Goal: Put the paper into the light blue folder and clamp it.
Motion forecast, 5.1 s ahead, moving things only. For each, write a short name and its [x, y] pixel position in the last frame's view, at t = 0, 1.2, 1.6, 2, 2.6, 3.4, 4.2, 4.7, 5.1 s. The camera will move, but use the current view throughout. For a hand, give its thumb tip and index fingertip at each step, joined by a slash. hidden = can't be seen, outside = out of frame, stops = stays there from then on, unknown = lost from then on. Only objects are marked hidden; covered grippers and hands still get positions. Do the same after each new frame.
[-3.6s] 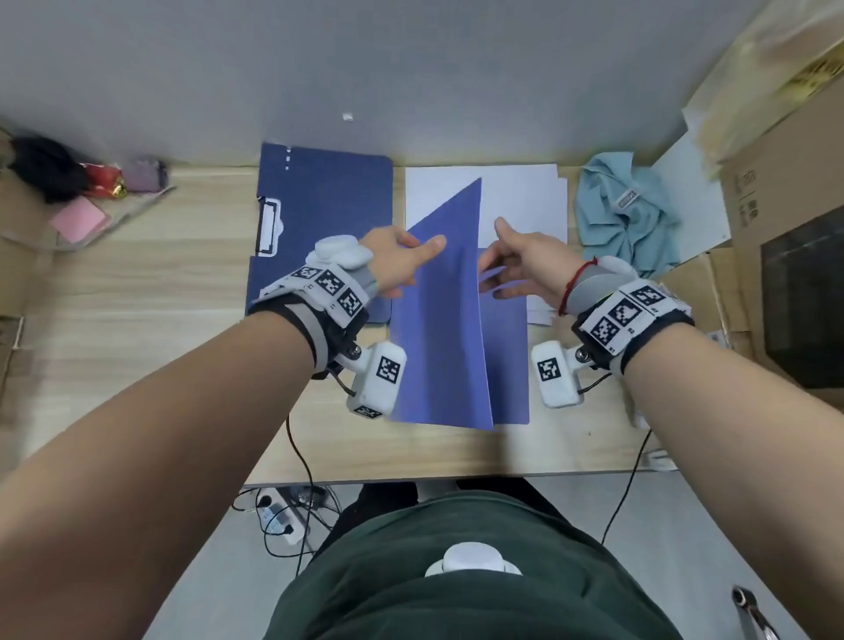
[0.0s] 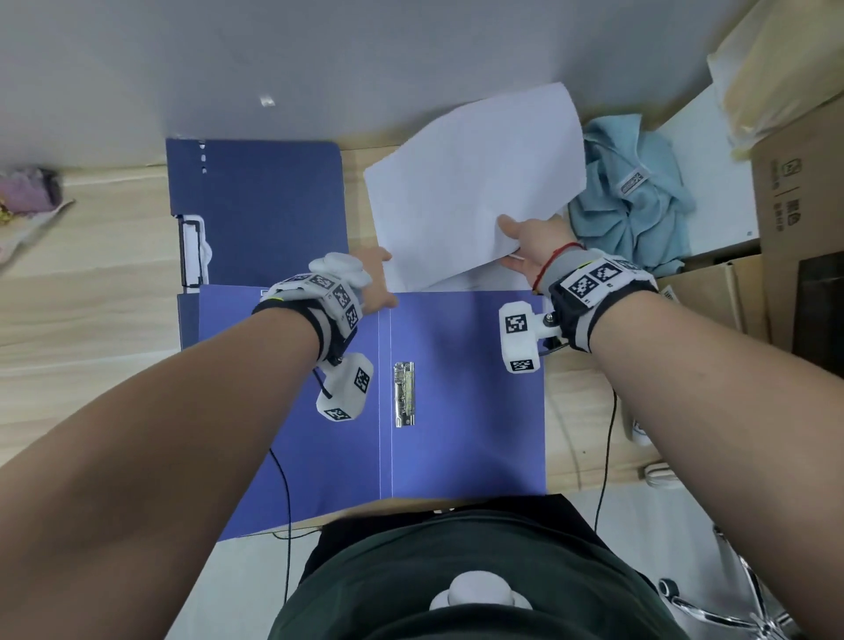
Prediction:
white paper sheets: [475, 195] [470, 216] [470, 214] [467, 211] [503, 225] [481, 300] [473, 299] [489, 329] [492, 347]
left hand: [393, 300]/[381, 254] [410, 345]/[401, 295] [406, 343]/[403, 296] [402, 341]/[400, 293] [419, 252]/[364, 212] [421, 309]/[411, 282] [414, 321]/[399, 300] [395, 333]/[395, 332] [405, 388]/[385, 372]
right hand: [498, 222]/[510, 218] [496, 252]/[498, 251] [490, 246]/[495, 247] [473, 235]/[484, 241] [502, 223]/[501, 198] [532, 306]/[539, 282] [520, 317]/[523, 295] [536, 335]/[550, 331] [528, 357]/[550, 357]

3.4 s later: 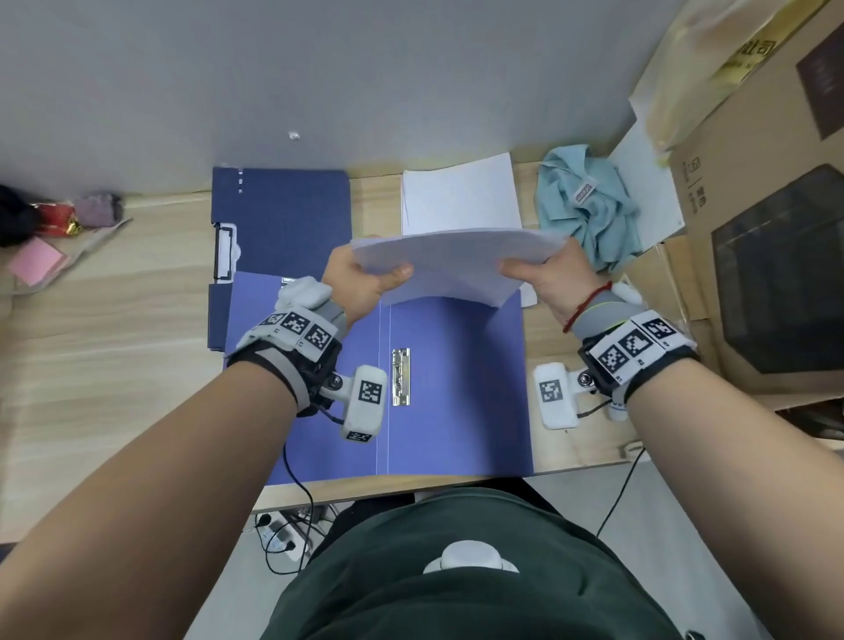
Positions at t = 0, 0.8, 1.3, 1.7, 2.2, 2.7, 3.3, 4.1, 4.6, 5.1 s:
light blue folder: [389, 380] [389, 380] [389, 380] [387, 381] [389, 346] [390, 337] stops
white paper sheets: [455, 261] [451, 270] [472, 313] [477, 335] [486, 283] [476, 308] [470, 328] [474, 321] [474, 326] [467, 330]
left hand: [407, 269]/[399, 248] [404, 288]/[392, 276] [389, 307]/[389, 307] [399, 367]/[383, 359] [411, 337]/[402, 321] [404, 358]/[388, 340] [412, 365]/[387, 346] [405, 343]/[389, 320] [415, 354]/[394, 326] [416, 354]/[394, 327]
right hand: [498, 270]/[500, 246] [491, 285]/[493, 268] [511, 314]/[526, 316] [508, 340]/[530, 345] [513, 289]/[529, 297] [512, 311]/[518, 314] [509, 321]/[514, 322] [509, 322]/[513, 324] [503, 325]/[514, 328] [499, 328]/[518, 327]

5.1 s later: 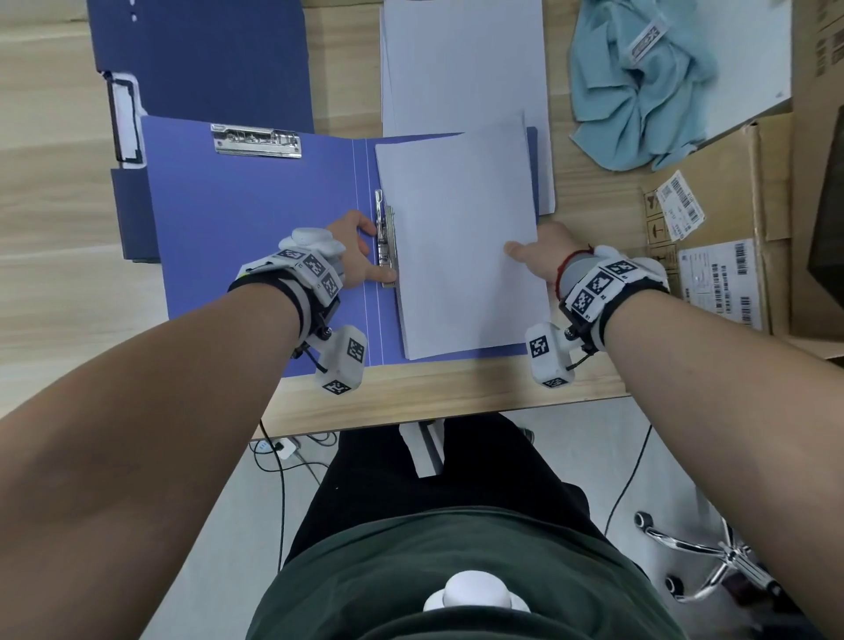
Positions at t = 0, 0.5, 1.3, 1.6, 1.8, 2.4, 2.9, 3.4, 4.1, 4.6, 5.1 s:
white paper sheets: [464, 241] [468, 242] [461, 246] [464, 245] [459, 244] [458, 246] [460, 246] [458, 248] [463, 264] stops
left hand: [399, 272]/[371, 236] [399, 271]/[370, 240] [400, 268]/[371, 241] [400, 274]/[371, 243] [403, 272]/[371, 243] [403, 270]/[369, 240] [402, 271]/[366, 237] [402, 270]/[366, 238] [384, 253]/[370, 247] [403, 287]/[368, 274] [397, 269]/[365, 253]
right hand: [505, 241]/[527, 239] [506, 243]/[514, 247] [506, 249]/[513, 250] [506, 247]/[511, 246] [499, 248]/[513, 248] [498, 251]/[519, 246] [526, 245]/[544, 243] [472, 228]/[464, 191] [481, 222]/[471, 192] [481, 224]/[471, 197] [470, 221]/[467, 197]

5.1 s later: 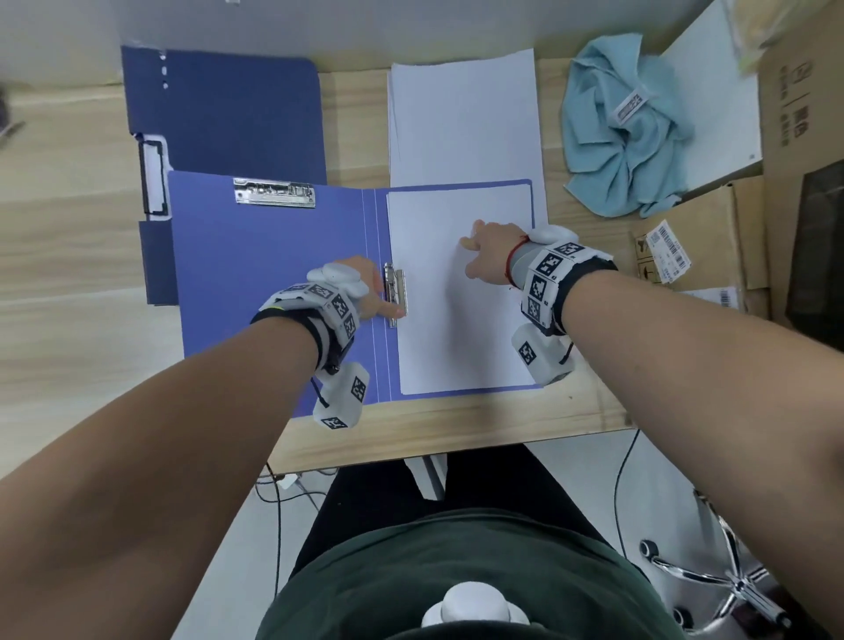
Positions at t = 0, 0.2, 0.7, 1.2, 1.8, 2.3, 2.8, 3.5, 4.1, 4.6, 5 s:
white paper sheets: [466, 128] [466, 128] [466, 128] [461, 122] [435, 62] [475, 186] [481, 182] [475, 186] [333, 272] [309, 321] [294, 307]
left hand: [405, 311]/[375, 296] [405, 261]/[381, 230] [409, 257]/[412, 202] [409, 245]/[404, 201] [361, 107]/[326, 81] [404, 178]/[396, 149] [428, 177]/[413, 153] [394, 153]/[391, 164] [230, 213]/[193, 246] [207, 252]/[197, 271] [184, 241]/[181, 259]
right hand: [473, 266]/[470, 242] [494, 198]/[499, 181] [505, 160]/[528, 160] [502, 149]/[527, 145] [486, 105]/[498, 83] [531, 192]/[546, 161] [552, 199]/[568, 160] [545, 189]/[547, 173] [399, 208]/[399, 213] [355, 249]/[362, 249] [251, 173]/[269, 172]

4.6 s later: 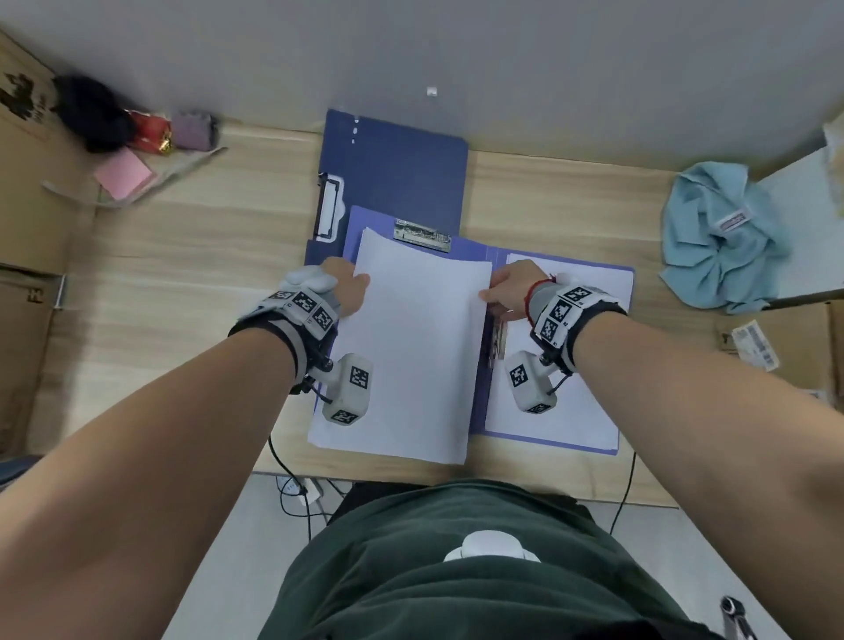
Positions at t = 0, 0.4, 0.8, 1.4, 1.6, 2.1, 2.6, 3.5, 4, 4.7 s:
white paper sheets: [409, 346] [393, 327] [389, 332] [391, 337] [393, 336] [398, 335] [416, 329] stops
left hand: [364, 274]/[353, 287] [345, 260]/[339, 275] [342, 265]/[336, 279] [347, 273]/[340, 285] [347, 274]/[342, 286] [349, 274]/[341, 285] [365, 267]/[359, 280] [378, 264]/[371, 277] [378, 269]/[371, 285] [375, 269]/[358, 283]
right hand: [481, 294]/[486, 295] [416, 218]/[423, 218] [403, 215]/[414, 233] [399, 228]/[401, 229] [394, 227]/[401, 228] [455, 236]/[450, 225] [462, 233]/[451, 226] [417, 229]/[427, 222] [413, 213]/[417, 224] [398, 227]/[405, 224]

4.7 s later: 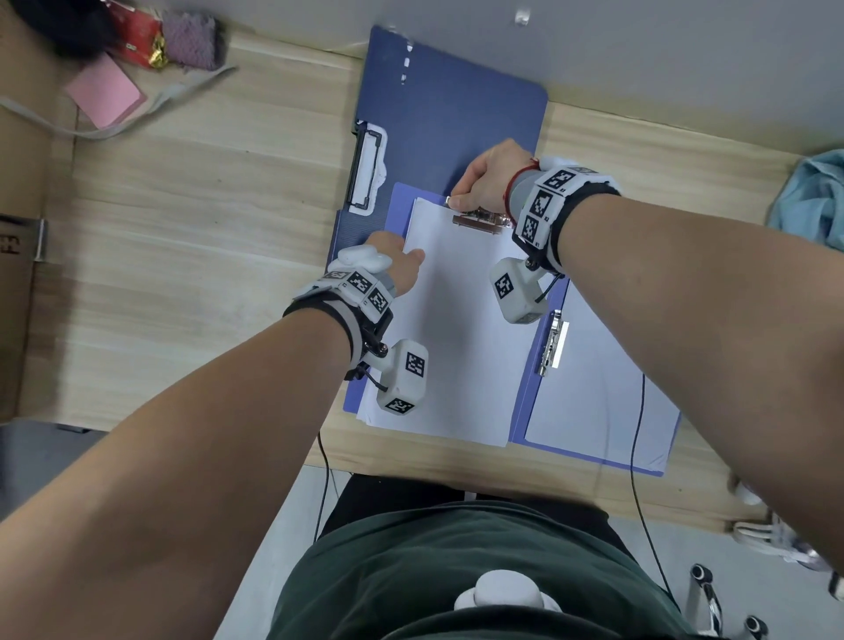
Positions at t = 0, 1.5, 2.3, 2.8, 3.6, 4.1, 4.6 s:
light blue folder: [537, 338] [537, 338] [647, 365] [613, 353] [488, 222] [442, 191] [447, 211]
left hand: [415, 250]/[392, 262] [421, 304]/[372, 295] [658, 349]/[605, 331] [618, 375]/[547, 344] [460, 194]/[407, 182] [411, 186]/[351, 158] [419, 174]/[377, 197]
right hand: [448, 203]/[457, 198] [484, 302]/[492, 301] [763, 351]/[762, 348] [690, 366]/[694, 361] [573, 229]/[570, 225] [491, 185]/[509, 186] [485, 177]/[514, 196]

